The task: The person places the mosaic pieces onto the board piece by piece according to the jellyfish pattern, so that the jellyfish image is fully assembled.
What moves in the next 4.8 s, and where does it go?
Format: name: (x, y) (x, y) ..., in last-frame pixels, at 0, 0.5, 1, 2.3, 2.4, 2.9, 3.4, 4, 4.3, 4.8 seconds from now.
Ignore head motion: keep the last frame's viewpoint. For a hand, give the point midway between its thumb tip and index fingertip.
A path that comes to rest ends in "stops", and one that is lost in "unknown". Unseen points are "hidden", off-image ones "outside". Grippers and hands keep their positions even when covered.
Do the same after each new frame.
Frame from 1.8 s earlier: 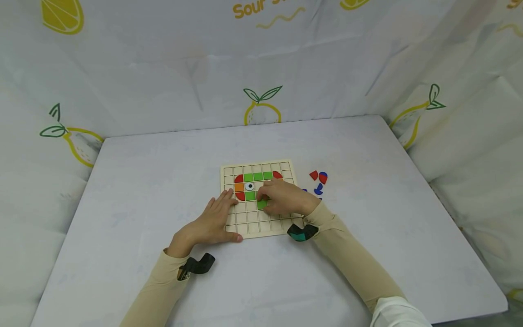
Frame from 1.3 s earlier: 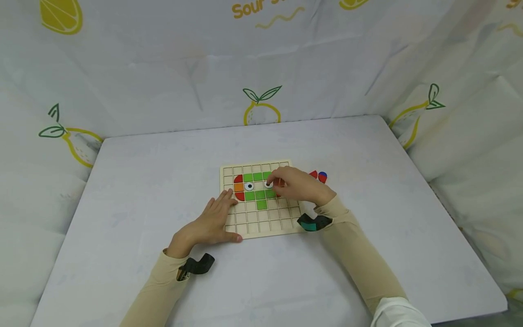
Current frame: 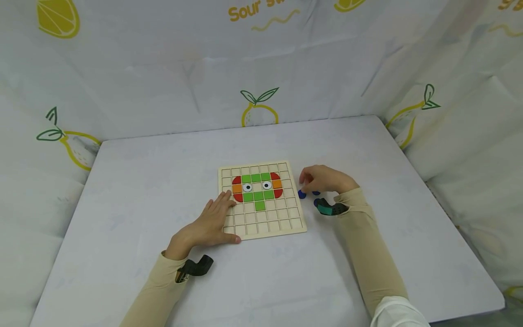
red quarter-circle tile: hidden hidden (309, 172) (295, 180) (290, 184) (274, 195) (271, 202) stops
right hand: (307, 188) (306, 183) (313, 175) (296, 182) (291, 185) (276, 199) (272, 205) (270, 206) (269, 206) (275, 198)

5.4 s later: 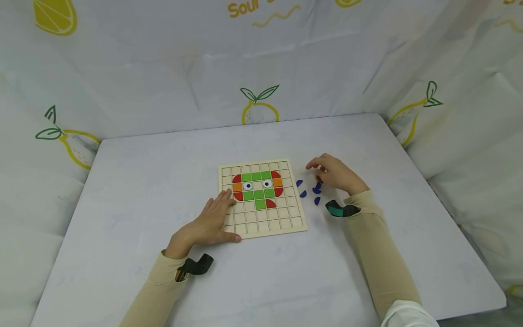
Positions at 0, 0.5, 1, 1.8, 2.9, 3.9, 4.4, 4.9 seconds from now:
red quarter-circle tile: (320, 178) (321, 178) (319, 176) (305, 169) (274, 181) (247, 204) (249, 206) (251, 206)
right hand: (318, 171) (328, 177) (326, 176) (311, 171) (277, 184) (251, 206) (252, 209) (253, 210)

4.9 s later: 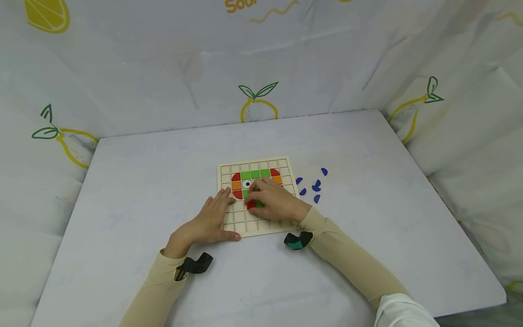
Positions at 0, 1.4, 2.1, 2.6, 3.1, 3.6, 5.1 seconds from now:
blue semicircle tile: (299, 180) (299, 180) (299, 180) (299, 180) (299, 180) (301, 177) (272, 210)
right hand: (252, 208) (256, 200) (298, 166) (307, 171) (304, 181) (306, 178) (276, 208)

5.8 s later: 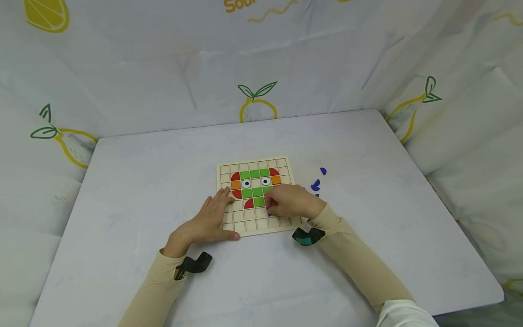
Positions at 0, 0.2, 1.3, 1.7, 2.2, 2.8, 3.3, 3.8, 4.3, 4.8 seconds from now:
blue semicircle tile: (324, 171) (324, 171) (324, 171) (324, 171) (324, 171) (324, 171) (324, 171) (323, 170) (316, 169) (287, 176)
right hand: (273, 212) (274, 214) (278, 214) (279, 214) (279, 214) (296, 185) (325, 165) (331, 169) (323, 169) (295, 178)

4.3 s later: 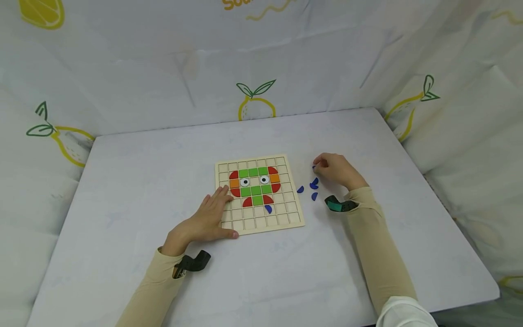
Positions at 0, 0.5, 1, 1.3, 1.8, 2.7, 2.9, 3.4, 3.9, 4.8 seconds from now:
blue semicircle tile: (315, 167) (286, 175) (272, 210) (271, 218) stops
right hand: (322, 167) (293, 177) (280, 211) (279, 220) (278, 221) (280, 209) (282, 200) (298, 179) (312, 177) (319, 186)

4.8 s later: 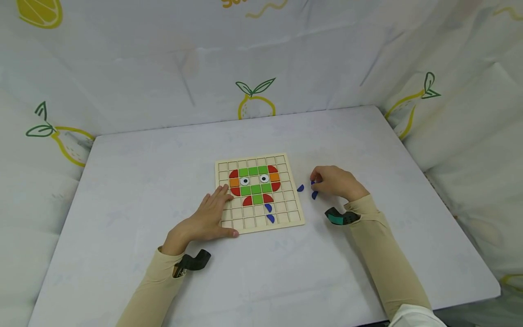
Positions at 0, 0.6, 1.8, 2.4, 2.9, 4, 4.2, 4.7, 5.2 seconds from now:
blue semicircle tile: (313, 183) (312, 182) (261, 203) (258, 208) stops
blue semicircle tile: (301, 188) (301, 188) (301, 188) (301, 188) (301, 188) (301, 188) (300, 188) (299, 188) (290, 179)
right hand: (319, 185) (318, 180) (265, 206) (263, 210) (262, 210) (304, 182) (307, 190) (306, 188) (295, 180)

